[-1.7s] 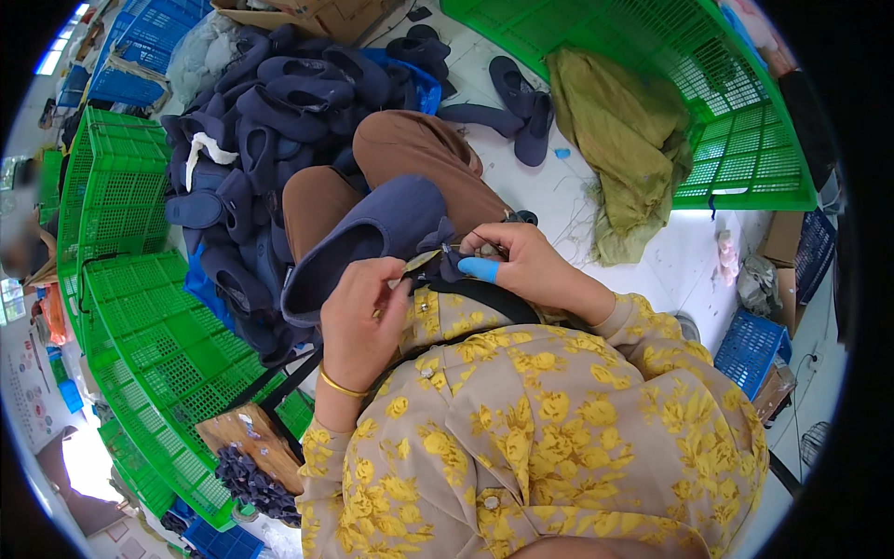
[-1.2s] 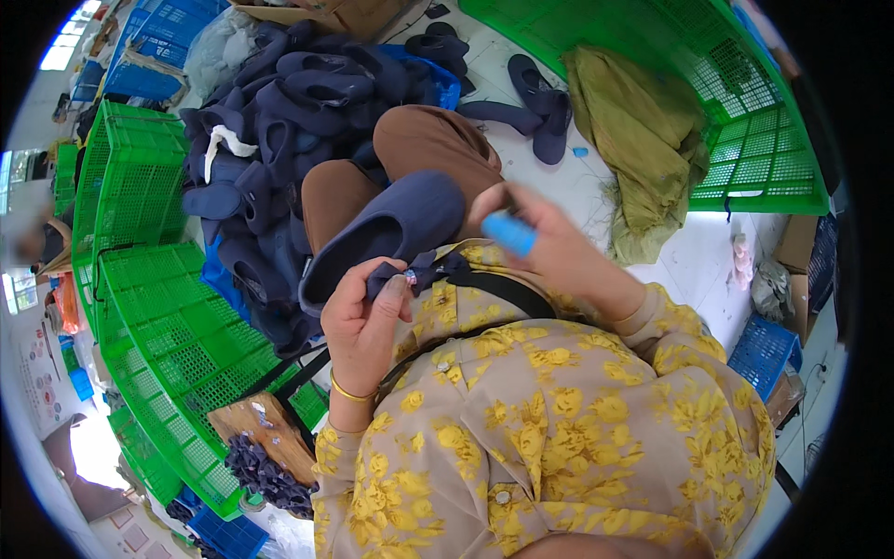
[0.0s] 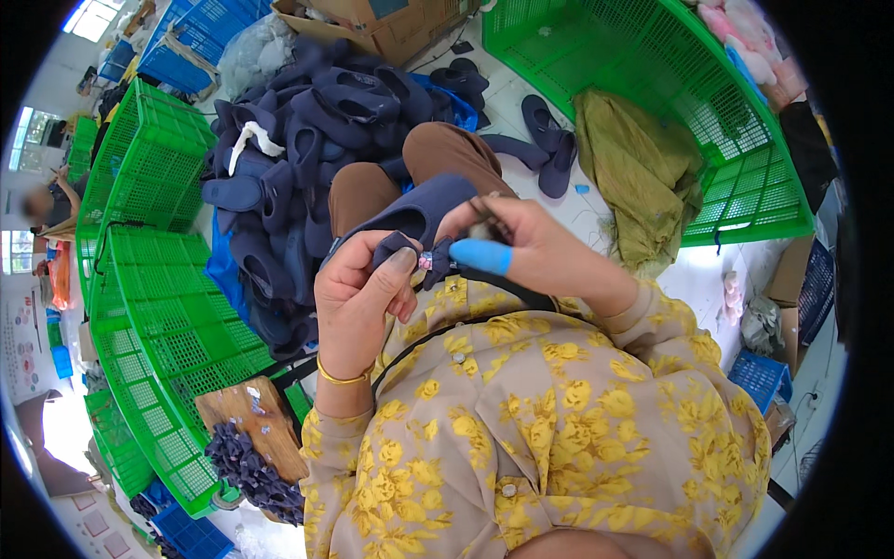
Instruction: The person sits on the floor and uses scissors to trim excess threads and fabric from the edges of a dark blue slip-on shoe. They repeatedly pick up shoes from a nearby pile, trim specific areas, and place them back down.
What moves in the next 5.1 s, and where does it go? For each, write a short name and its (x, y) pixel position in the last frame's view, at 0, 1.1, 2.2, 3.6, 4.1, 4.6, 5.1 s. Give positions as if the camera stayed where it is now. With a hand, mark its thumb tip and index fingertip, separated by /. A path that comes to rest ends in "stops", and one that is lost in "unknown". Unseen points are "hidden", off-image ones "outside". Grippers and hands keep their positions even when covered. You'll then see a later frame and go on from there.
navy fabric bow: (420, 260) (416, 229) (422, 249) (422, 269) (429, 279) (487, 238) (477, 229)
small black thread scissors: (487, 224) (494, 228) (472, 258) (470, 271) (464, 284) (508, 209) (501, 208)
left hand: (399, 253)/(408, 251) (385, 274)/(379, 257) (401, 277)/(398, 267) (406, 291)/(399, 279) (419, 299)/(417, 298) (378, 297)/(378, 296) outside
right hand: (460, 251)/(449, 240) (446, 245)/(447, 244) (438, 277)/(440, 276) (472, 274)/(444, 254) (465, 288)/(442, 268) (482, 221)/(484, 230) (478, 211)/(480, 221)

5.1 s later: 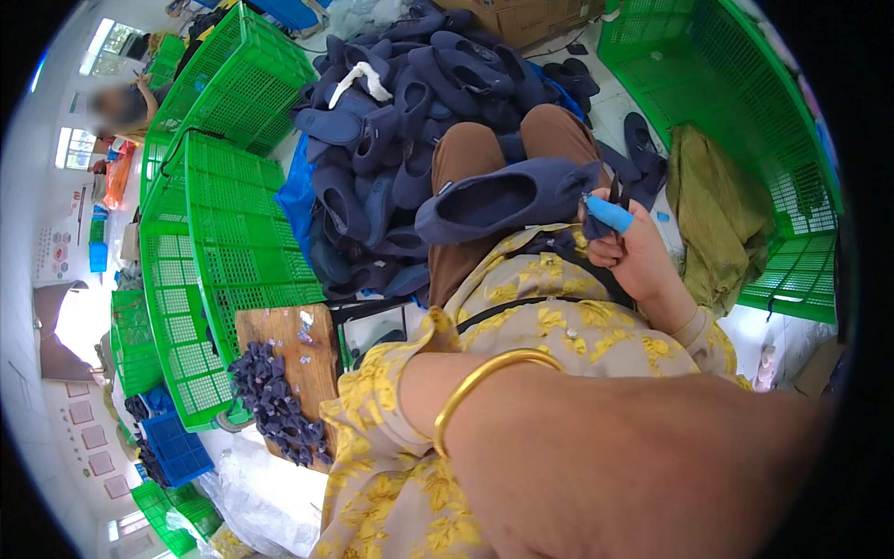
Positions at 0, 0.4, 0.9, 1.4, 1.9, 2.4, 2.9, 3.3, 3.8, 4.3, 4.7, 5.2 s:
navy fabric bow: (592, 215) (581, 230) (578, 227) (594, 210) (602, 189) (548, 221) (458, 209) (467, 200) (533, 206) (541, 188) (593, 168) (549, 203)
small black thread scissors: (617, 203) (610, 220) (608, 214) (621, 210) (622, 205) (588, 222) (739, 179) (796, 195) (594, 218) (596, 208) (634, 181) (590, 211)
right hand: (597, 199)/(596, 209) (582, 221)/(582, 225) (581, 215)/(579, 214) (596, 213)/(591, 202) (592, 204)/(589, 198) (551, 237)/(548, 231) (728, 180)/(719, 177) (800, 188)/(792, 171) (556, 232)/(560, 223) (558, 214)/(556, 217) (598, 182)/(597, 184) (568, 210)/(571, 221)

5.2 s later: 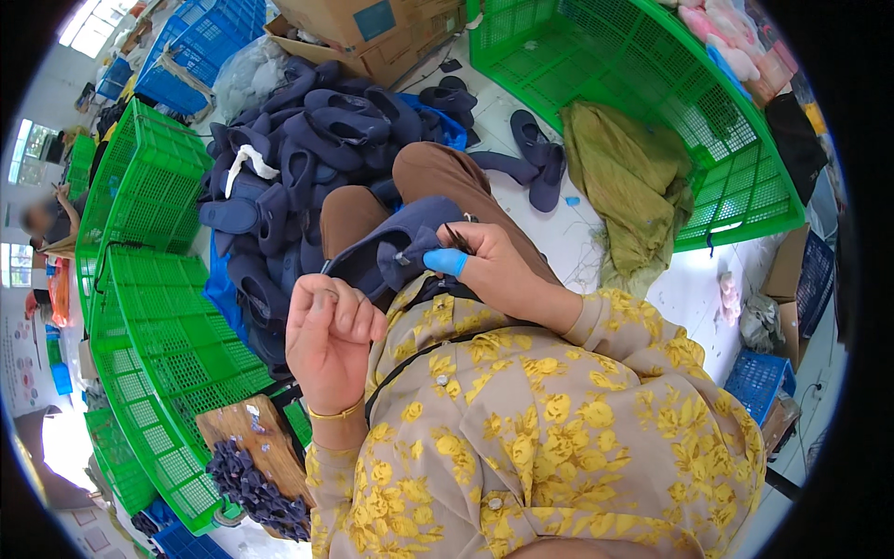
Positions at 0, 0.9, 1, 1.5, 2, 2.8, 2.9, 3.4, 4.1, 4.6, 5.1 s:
navy fabric bow: (405, 257) (436, 227) (416, 240) (367, 248) (367, 248) (374, 258) (379, 258) (400, 258) (422, 266) (434, 260) (437, 280)
small black thread scissors: (460, 243) (497, 207) (467, 215) (565, 159) (570, 160) (638, 149) (643, 143) (476, 259) (465, 274) (475, 260) (469, 282)
left hand: (318, 295)/(329, 298) (268, 319)/(268, 316) (266, 320)/(268, 318) (250, 314)/(254, 328) (278, 275)/(266, 265) (370, 291)/(371, 269) (377, 291)/(378, 271) (406, 303)/(407, 293) (407, 287)/(398, 269) (376, 292)/(370, 280) (405, 292)/(406, 294)
right hand: (436, 250)/(443, 259) (462, 223)/(469, 216) (438, 231)/(441, 232) (552, 153)/(551, 149) (557, 156)/(553, 153) (633, 134)/(626, 129) (637, 128)/(627, 123) (458, 292)/(451, 274) (444, 299)/(441, 292) (450, 279)/(454, 285) (448, 304)/(451, 305)

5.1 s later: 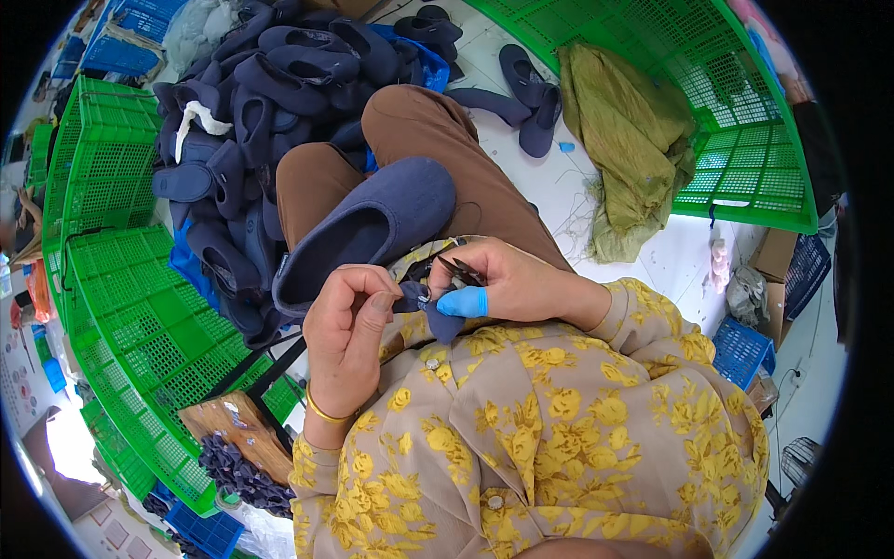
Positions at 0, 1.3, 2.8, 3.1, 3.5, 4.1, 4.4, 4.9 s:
navy fabric bow: (430, 307) (406, 294) (404, 290) (375, 296) (335, 314) (369, 325) (364, 330) (370, 334)
small black thread scissors: (464, 274) (462, 275) (458, 260) (489, 219) (676, 137) (708, 174) (692, 172) (695, 182)
left hand: (385, 294)/(385, 296) (404, 306)/(410, 297) (400, 293)/(406, 291) (366, 296)/(380, 289) (338, 311)/(347, 304) (367, 317)/(378, 304) (358, 324)/(370, 311) (364, 326)/(376, 318)
right hand: (439, 304)/(442, 302) (435, 308)/(433, 300) (428, 298)/(428, 298) (469, 232)/(451, 234) (666, 124)/(655, 112) (706, 160)/(701, 146) (690, 156)/(686, 145) (694, 170)/(690, 159)

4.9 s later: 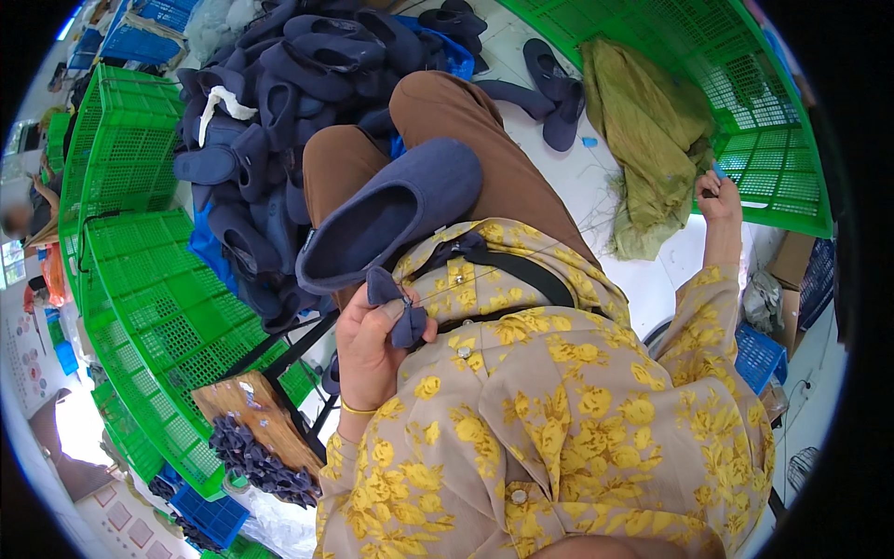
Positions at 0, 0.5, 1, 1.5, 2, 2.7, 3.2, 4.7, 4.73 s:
navy fabric bow: (400, 305) (395, 297) (393, 292) (410, 290) (410, 289) (406, 287) (401, 292) (417, 303) (417, 302)
small black thread scissors: (715, 180) (703, 174) (677, 165) (463, 259) (487, 215) (477, 227) (437, 278) (448, 279) (446, 275)
left hand: (390, 303)/(402, 295) (391, 297)/(398, 283) (387, 291)/(390, 276) (414, 300)/(403, 275) (410, 294)/(402, 278) (405, 294)/(400, 274) (405, 298)/(394, 274) (413, 308)/(412, 279) (408, 306)/(407, 280)
right hand: (715, 168)/(711, 157) (701, 164)/(700, 155) (677, 147)/(676, 144) (434, 281)/(427, 262) (442, 241)/(443, 239) (438, 258)/(437, 245) (446, 292)/(445, 264) (440, 294)/(444, 278) (441, 287)/(446, 271)

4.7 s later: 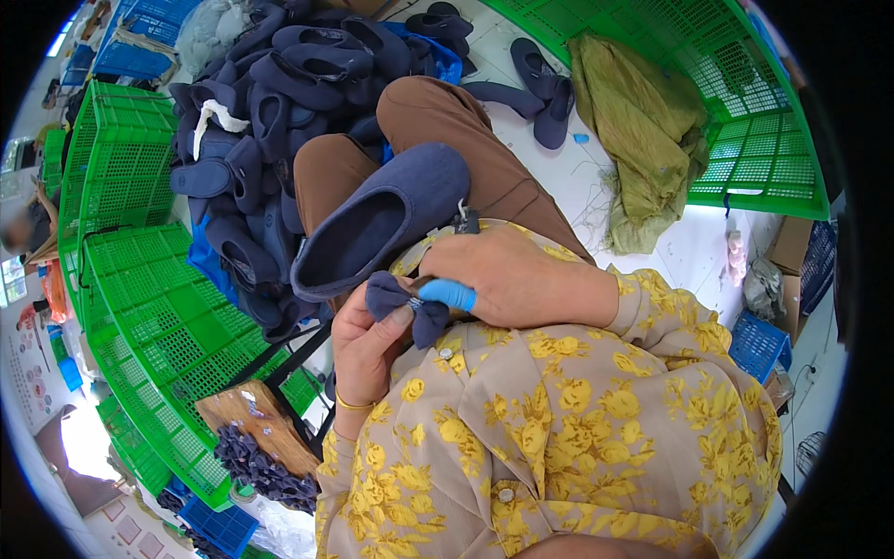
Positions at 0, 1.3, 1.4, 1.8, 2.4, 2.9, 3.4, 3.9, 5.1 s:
navy fabric bow: (409, 305) (376, 296) (375, 298) (355, 298) (366, 283) (436, 249) (469, 196) (505, 167) (426, 239)
small black thread scissors: (437, 277) (470, 264) (463, 276) (479, 278) (542, 161) (510, 227) (519, 214) (560, 181) (469, 241)
left hand: (400, 309)/(399, 283) (375, 300)/(371, 281) (372, 304)/(368, 285) (352, 299)/(356, 285) (363, 286)/(366, 270) (397, 247)/(390, 216) (413, 214)/(422, 201) (431, 204)/(426, 174) (410, 238)/(382, 207)
right hand: (433, 289)/(437, 273) (442, 325)/(421, 294) (440, 325)/(415, 285) (448, 321)/(459, 315) (492, 180)/(500, 168) (472, 249)/(461, 241) (505, 218)/(496, 186) (525, 191)/(509, 176) (469, 253)/(465, 233)

